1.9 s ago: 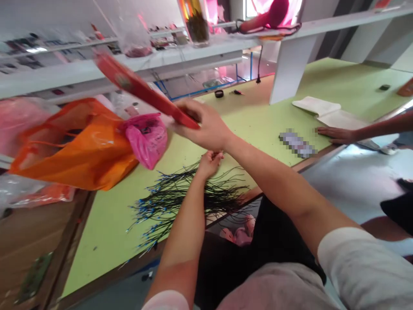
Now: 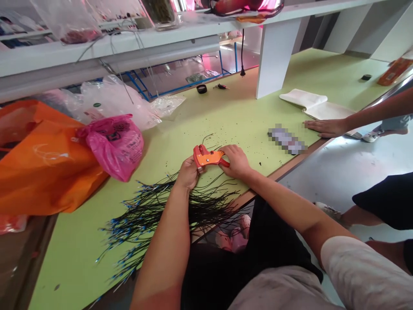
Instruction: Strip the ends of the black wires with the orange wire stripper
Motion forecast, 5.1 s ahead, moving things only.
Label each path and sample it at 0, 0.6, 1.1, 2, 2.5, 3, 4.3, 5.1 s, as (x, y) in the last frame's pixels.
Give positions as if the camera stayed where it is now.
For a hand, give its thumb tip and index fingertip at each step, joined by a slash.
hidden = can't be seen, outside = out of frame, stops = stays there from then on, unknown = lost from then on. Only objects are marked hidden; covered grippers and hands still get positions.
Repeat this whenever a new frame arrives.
orange wire stripper: (210, 158) (208, 160) (206, 164) (205, 168) (209, 164) stops

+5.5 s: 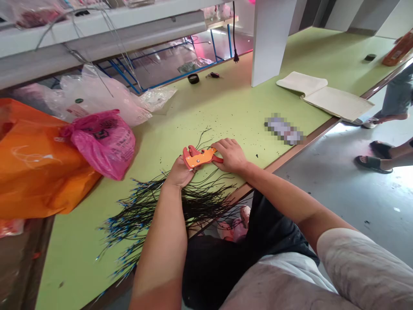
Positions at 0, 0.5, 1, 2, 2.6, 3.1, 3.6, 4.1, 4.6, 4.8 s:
orange wire stripper: (201, 158) (200, 158) (201, 160) (201, 159) (201, 160) (198, 166) (200, 159) (200, 163) (211, 141) (212, 140)
thin black wires: (183, 168) (183, 169) (183, 169) (183, 169) (183, 170) (183, 169) (183, 169) (182, 170) (193, 161) (193, 161)
right hand: (209, 159)/(210, 148) (209, 159)/(209, 148) (211, 158)/(209, 148) (210, 160)/(209, 149) (210, 160)/(212, 154) (207, 163)/(206, 152) (210, 160)/(209, 148) (207, 164)/(207, 151) (212, 149)/(215, 140) (214, 149)/(217, 140)

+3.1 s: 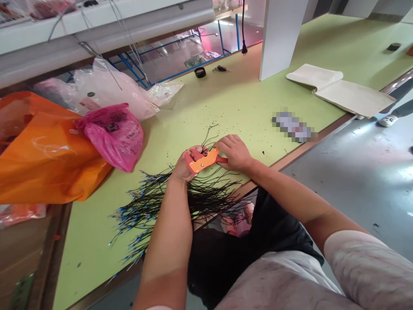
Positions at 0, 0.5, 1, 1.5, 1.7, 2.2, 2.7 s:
orange wire stripper: (205, 161) (207, 154) (206, 158) (217, 136) (218, 136) (207, 152) (207, 154)
thin black wires: (190, 164) (190, 164) (189, 165) (199, 156) (200, 156) (191, 163) (191, 163)
left hand: (201, 150)/(198, 153) (202, 156)/(202, 152) (201, 154)/(201, 152) (207, 149)/(204, 153) (207, 147)/(206, 151) (208, 153)/(201, 156) (208, 155)/(201, 155)
right hand: (213, 158)/(212, 148) (216, 155)/(215, 143) (213, 159)/(213, 147) (219, 145)/(222, 136) (220, 145)/(223, 136) (216, 156)/(215, 143) (217, 157)/(215, 145)

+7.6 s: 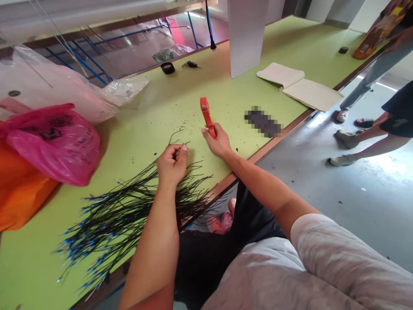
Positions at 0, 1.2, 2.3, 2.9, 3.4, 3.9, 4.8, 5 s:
orange wire stripper: (208, 118) (181, 149) (178, 152) (179, 150) (179, 146) (177, 152) (179, 148) (178, 146)
thin black wires: (177, 154) (165, 163) (165, 165) (166, 165) (167, 161) (165, 165) (167, 162) (166, 160)
left hand: (185, 147)/(185, 151) (179, 152)/(181, 153) (181, 150)/(179, 153) (179, 153)/(178, 158) (178, 152)/(178, 159) (179, 150)/(177, 150) (179, 155)/(177, 160) (179, 153)/(177, 160)
right hand: (201, 127)/(206, 129) (191, 153)/(190, 138) (189, 153)/(189, 140) (190, 153)/(190, 141) (189, 151)/(195, 146) (187, 154)/(188, 141) (186, 152)/(194, 146) (185, 152)/(194, 146)

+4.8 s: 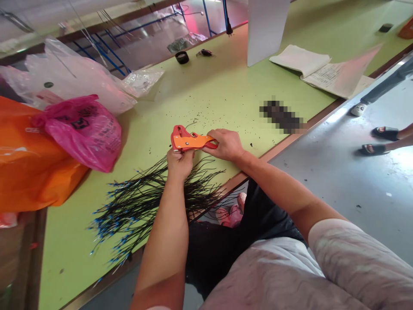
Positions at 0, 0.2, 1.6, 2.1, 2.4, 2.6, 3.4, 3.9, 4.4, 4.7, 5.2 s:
orange wire stripper: (192, 141) (191, 139) (191, 142) (192, 141) (191, 145) (191, 142) (200, 128) (191, 140) (192, 142) stops
thin black wires: (181, 154) (180, 153) hidden (180, 154) (178, 158) (178, 156) (183, 144) (180, 153) (179, 156) stops
right hand: (200, 145)/(207, 140) (198, 145)/(207, 139) (198, 147)/(203, 134) (199, 145)/(207, 140) (198, 149)/(201, 134) (198, 147)/(202, 133) (200, 139)/(209, 134) (202, 145)/(200, 133) (205, 145)/(199, 129) (204, 146)/(202, 133) (203, 146)/(202, 133)

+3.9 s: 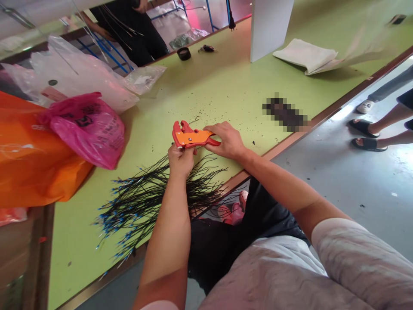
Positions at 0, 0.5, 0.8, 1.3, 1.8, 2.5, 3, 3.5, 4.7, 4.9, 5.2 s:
orange wire stripper: (194, 138) (194, 140) (194, 140) (193, 142) (193, 140) (234, 103) (230, 102) (223, 106) (201, 136) (200, 138) (199, 140)
thin black wires: (182, 151) (182, 153) (182, 155) (181, 155) (182, 154) (183, 140) (180, 142) (188, 150) (190, 151) (189, 152) (186, 153)
right hand: (204, 143)/(202, 131) (207, 142)/(202, 126) (206, 144)/(205, 131) (206, 143)/(204, 130) (204, 143)/(207, 134) (223, 108)/(227, 118) (219, 111)/(224, 119) (213, 120)/(218, 123) (213, 147)/(207, 140) stops

